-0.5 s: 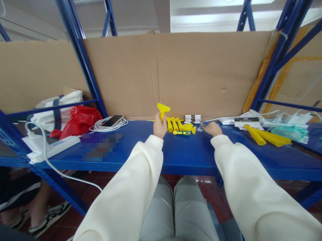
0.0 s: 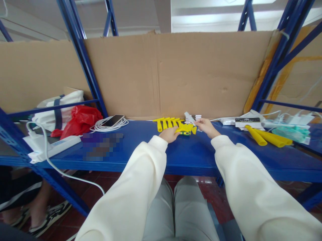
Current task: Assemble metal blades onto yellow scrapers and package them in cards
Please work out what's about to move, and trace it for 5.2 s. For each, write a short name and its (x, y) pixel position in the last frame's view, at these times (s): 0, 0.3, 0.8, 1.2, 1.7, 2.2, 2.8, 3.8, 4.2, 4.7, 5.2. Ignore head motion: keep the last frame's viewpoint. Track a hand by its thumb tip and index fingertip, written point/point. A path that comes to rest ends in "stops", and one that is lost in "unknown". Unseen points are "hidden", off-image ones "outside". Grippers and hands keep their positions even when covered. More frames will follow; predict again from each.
metal blade: (190, 118) (184, 125) (185, 127) (185, 127) (186, 127) (187, 128) (187, 130) (189, 132) (186, 129) stops
left hand: (179, 133)/(179, 129) (179, 133)/(178, 128) (178, 132)/(178, 128) (178, 133)/(179, 127) (179, 133)/(179, 128) (179, 134)/(180, 128) (177, 133)/(187, 126) (179, 134)/(188, 131) (178, 131)/(184, 125) stops
right hand: (192, 122)/(195, 125) (184, 126)/(192, 128) (182, 130)/(191, 132) (183, 131)/(191, 132) (182, 132)/(191, 134) (182, 132)/(191, 132) (182, 134)/(189, 133) (184, 125)/(190, 129) (194, 127)/(195, 129) (194, 132)/(195, 131) (199, 127)/(199, 127)

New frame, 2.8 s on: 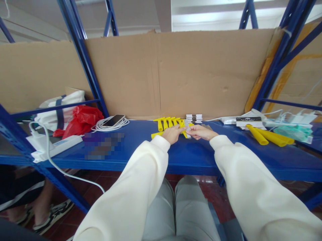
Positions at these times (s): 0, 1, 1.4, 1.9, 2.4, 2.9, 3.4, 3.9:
yellow clamp plate: hidden hidden (194, 130) (193, 127) (196, 125) (197, 128) (196, 132) (191, 123)
right hand: (183, 134)/(190, 133) (185, 125)/(191, 128) (195, 126)/(196, 129) (195, 131)/(196, 130) (200, 126)/(200, 127) (196, 120)/(196, 121) (195, 129)/(196, 132) (190, 125)/(193, 126)

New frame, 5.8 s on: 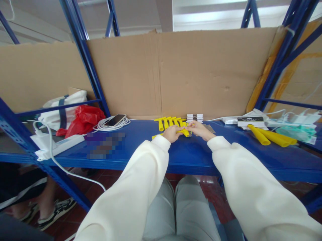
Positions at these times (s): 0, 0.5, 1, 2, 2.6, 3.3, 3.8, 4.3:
metal blade: hidden hidden hidden hidden (191, 130) (190, 131) (191, 132) (193, 136)
left hand: (182, 133)/(185, 127) (181, 131)/(185, 126) (180, 131)/(184, 125) (182, 132)/(187, 128) (184, 133)/(188, 129) (184, 134)/(186, 130) (184, 136)/(188, 132) (185, 137)/(189, 134)
right hand: (182, 128)/(189, 126) (182, 126)/(189, 129) (181, 126)/(188, 130) (182, 128)/(189, 130) (205, 128)/(200, 127) (201, 130)/(199, 132) (193, 127)/(193, 128) (188, 127)/(189, 128)

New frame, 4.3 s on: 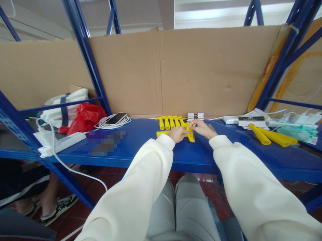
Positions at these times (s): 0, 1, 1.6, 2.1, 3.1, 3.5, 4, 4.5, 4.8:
yellow scraper handle: (183, 133) (182, 130) (182, 128) (172, 120) (175, 135) stops
metal blade: (193, 135) (190, 126) (190, 124) (171, 106) hidden hidden hidden hidden hidden
yellow clamp plate: (190, 133) (187, 128) (187, 126) hidden hidden hidden hidden hidden hidden
left hand: (185, 136)/(190, 133) (183, 131)/(187, 123) (180, 130)/(185, 121) (178, 114)/(174, 117) (184, 129)/(181, 128) (184, 131)/(184, 129) (185, 131)/(183, 130) (186, 128)/(182, 127) (184, 128)/(181, 127)
right hand: (189, 126)/(190, 127) (183, 131)/(185, 131) (188, 122)/(189, 125) (207, 129)/(204, 130) (195, 127)/(194, 128) (186, 128)/(188, 129) (185, 127)/(188, 128) (187, 122)/(189, 122) (188, 135)/(185, 130)

